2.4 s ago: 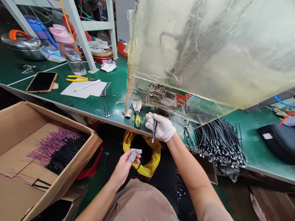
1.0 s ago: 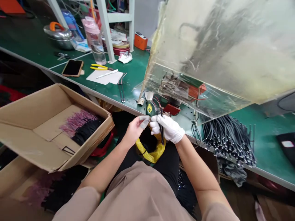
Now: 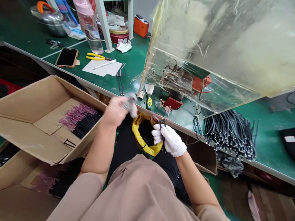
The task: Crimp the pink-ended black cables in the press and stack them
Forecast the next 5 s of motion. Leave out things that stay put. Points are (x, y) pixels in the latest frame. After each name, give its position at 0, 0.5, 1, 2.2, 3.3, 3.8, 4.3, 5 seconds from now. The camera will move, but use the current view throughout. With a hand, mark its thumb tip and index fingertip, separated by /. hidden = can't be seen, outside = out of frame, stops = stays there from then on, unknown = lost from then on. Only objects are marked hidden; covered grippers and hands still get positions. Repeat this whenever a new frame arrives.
scraper with yellow-green handle: (149, 97) (149, 97) (149, 97) (149, 98) (179, 108) (147, 99) (142, 95) (143, 96)
pair of black cables: (162, 126) (130, 99) (126, 80) stops
left hand: (134, 96)/(129, 104) (129, 87)/(130, 92) (111, 71)/(108, 68) (149, 107)/(148, 102) (173, 110)/(174, 104) (143, 105)/(140, 100) (141, 100)/(140, 95) (141, 101)/(144, 94)
right hand: (161, 128)/(155, 128) (147, 132)/(142, 130) (154, 134)/(152, 133) (174, 126)/(177, 120) (175, 124)/(180, 117) (176, 112)/(175, 112) (178, 132)/(175, 127) (237, 118)/(238, 119)

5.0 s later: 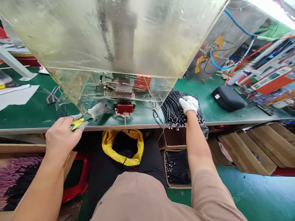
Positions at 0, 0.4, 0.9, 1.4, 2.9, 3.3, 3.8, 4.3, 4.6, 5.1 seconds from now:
scraper with yellow-green handle: (88, 117) (104, 111) (101, 114) stops
pair of black cables: hidden (173, 103) (127, 130) (124, 121) (123, 116) (123, 116) (122, 114) (120, 115) (120, 114) (102, 124)
pair of black cables: hidden hidden hidden hidden hidden hidden (179, 111) (171, 115) (164, 116) (132, 129)
left hand: (82, 125)/(84, 115) (97, 123)/(98, 116) (89, 129)/(89, 122) (86, 133)/(89, 127) (93, 133)/(92, 125) (103, 129)/(101, 123) (128, 119)/(127, 120) (125, 126)/(126, 130) (124, 126)/(124, 130) unknown
right hand: (180, 99)/(181, 99) (166, 101)/(164, 102) (120, 136)/(120, 136) (116, 110)/(114, 110) (179, 99)/(180, 101) unknown

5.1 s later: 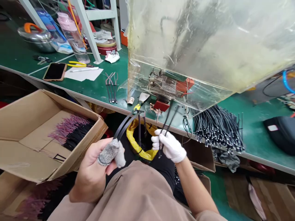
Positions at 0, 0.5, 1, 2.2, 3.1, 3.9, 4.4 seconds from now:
pair of black cables: (149, 112) (131, 118) (129, 120) (146, 142) (135, 133) (138, 107) (155, 108)
pair of black cables: (166, 126) (159, 117) (160, 116) (158, 112) (158, 112) (158, 112) (160, 108)
right hand: (160, 136)/(157, 133) (156, 109)/(156, 108) (158, 106)/(155, 103) (150, 125)/(150, 128) unknown

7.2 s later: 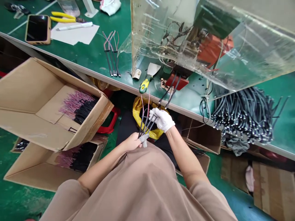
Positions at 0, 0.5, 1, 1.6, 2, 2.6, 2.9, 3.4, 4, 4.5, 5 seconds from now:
pair of black cables: (143, 122) (146, 124) (122, 117) (132, 84) hidden hidden hidden hidden hidden hidden hidden
pair of black cables: (151, 123) (154, 127) (137, 115) (140, 81) hidden hidden hidden hidden hidden hidden hidden
pair of black cables: (170, 91) (170, 91) (170, 91) (170, 91) (172, 91) (147, 101) (122, 101) (124, 99) (124, 98) (133, 104) (150, 123)
pair of black cables: hidden hidden hidden hidden (242, 101) outside (169, 113) (172, 99) (173, 96) (172, 90) (170, 90)
left hand: (150, 137)/(145, 147) (152, 139)/(145, 149) (135, 135)/(137, 141) (160, 100)/(155, 95) (176, 96)/(170, 91) (141, 128)/(142, 134) (109, 129)/(116, 139) (114, 123)/(116, 135) (117, 126)/(118, 138) (127, 128)/(127, 139) (148, 135)/(143, 146)

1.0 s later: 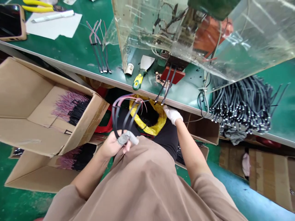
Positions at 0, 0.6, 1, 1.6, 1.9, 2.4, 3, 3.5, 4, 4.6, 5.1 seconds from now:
pair of black cables: (115, 118) (121, 81) hidden hidden hidden hidden hidden hidden hidden hidden hidden
pair of black cables: (131, 115) (128, 78) hidden hidden hidden hidden hidden hidden hidden hidden hidden
pair of black cables: (166, 85) (166, 85) (168, 85) (138, 99) (109, 102) (111, 99) (111, 98) (124, 104) (147, 121) (151, 124) (121, 108)
pair of black cables: hidden hidden (242, 91) outside (166, 110) (168, 94) (169, 91) (168, 85) (165, 84) stops
left hand: (130, 136)/(133, 142) (154, 97)/(149, 92) (173, 91)/(165, 86) (130, 133)/(135, 137) (90, 138)/(106, 145) (97, 130)/(105, 140) (101, 134)/(108, 144) (116, 132)/(120, 142) (146, 133)/(141, 144) (147, 139)/(141, 148) (123, 130)/(130, 128)
right hand: (163, 108)/(164, 112) (229, 87)/(233, 90) (245, 77)/(239, 81) (255, 110)/(247, 102) (163, 118)/(159, 114) (166, 77)/(165, 73) (168, 73)/(163, 67) (165, 82)/(155, 88) (149, 103)/(148, 106) (159, 103)/(157, 106) (162, 110)/(164, 113)

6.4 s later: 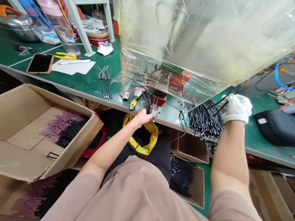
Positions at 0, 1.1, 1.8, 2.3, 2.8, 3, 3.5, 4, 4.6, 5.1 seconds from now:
pair of black cables: (154, 104) (115, 115) (119, 117) (120, 118) (140, 135) (141, 139) (143, 143) (122, 123) (127, 110) hidden
pair of black cables: (222, 103) (155, 116) (158, 109) (158, 110) (155, 107) stops
left hand: (161, 111)/(155, 117) (118, 133)/(117, 148) (113, 134)/(116, 149) (116, 134)/(117, 150) (138, 147)/(134, 159) (140, 150)/(135, 162) (138, 157)/(132, 171) (126, 142)/(130, 139) (137, 128)/(138, 127) (158, 109)/(153, 108)
right hand: (228, 97)/(225, 97) (153, 113)/(152, 114) (156, 98)/(154, 95) (157, 99)/(154, 96) (146, 120)/(140, 123) (146, 121)/(144, 123) (155, 122)/(156, 122) (157, 128)/(158, 132) (193, 109)/(196, 110) (224, 101)/(222, 99)

